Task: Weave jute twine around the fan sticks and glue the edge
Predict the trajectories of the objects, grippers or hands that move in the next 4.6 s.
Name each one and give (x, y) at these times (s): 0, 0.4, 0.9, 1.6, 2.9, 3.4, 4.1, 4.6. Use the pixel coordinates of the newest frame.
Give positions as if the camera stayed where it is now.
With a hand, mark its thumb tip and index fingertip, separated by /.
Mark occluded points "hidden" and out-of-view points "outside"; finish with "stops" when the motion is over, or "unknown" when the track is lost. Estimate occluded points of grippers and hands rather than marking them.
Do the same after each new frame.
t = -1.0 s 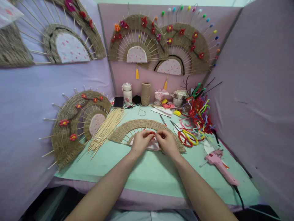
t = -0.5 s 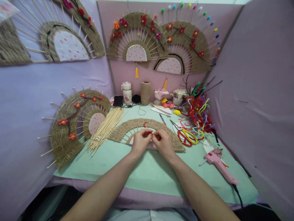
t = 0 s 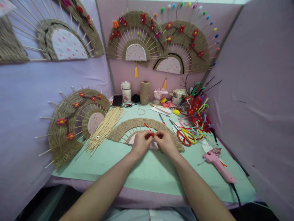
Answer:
right hand: (155, 137)/(155, 138) (154, 135)/(154, 136) (155, 132)/(156, 134) (154, 133)/(154, 134) (156, 130)/(156, 133) (157, 131)/(156, 130) (157, 133)/(155, 131) (158, 130)/(159, 131)

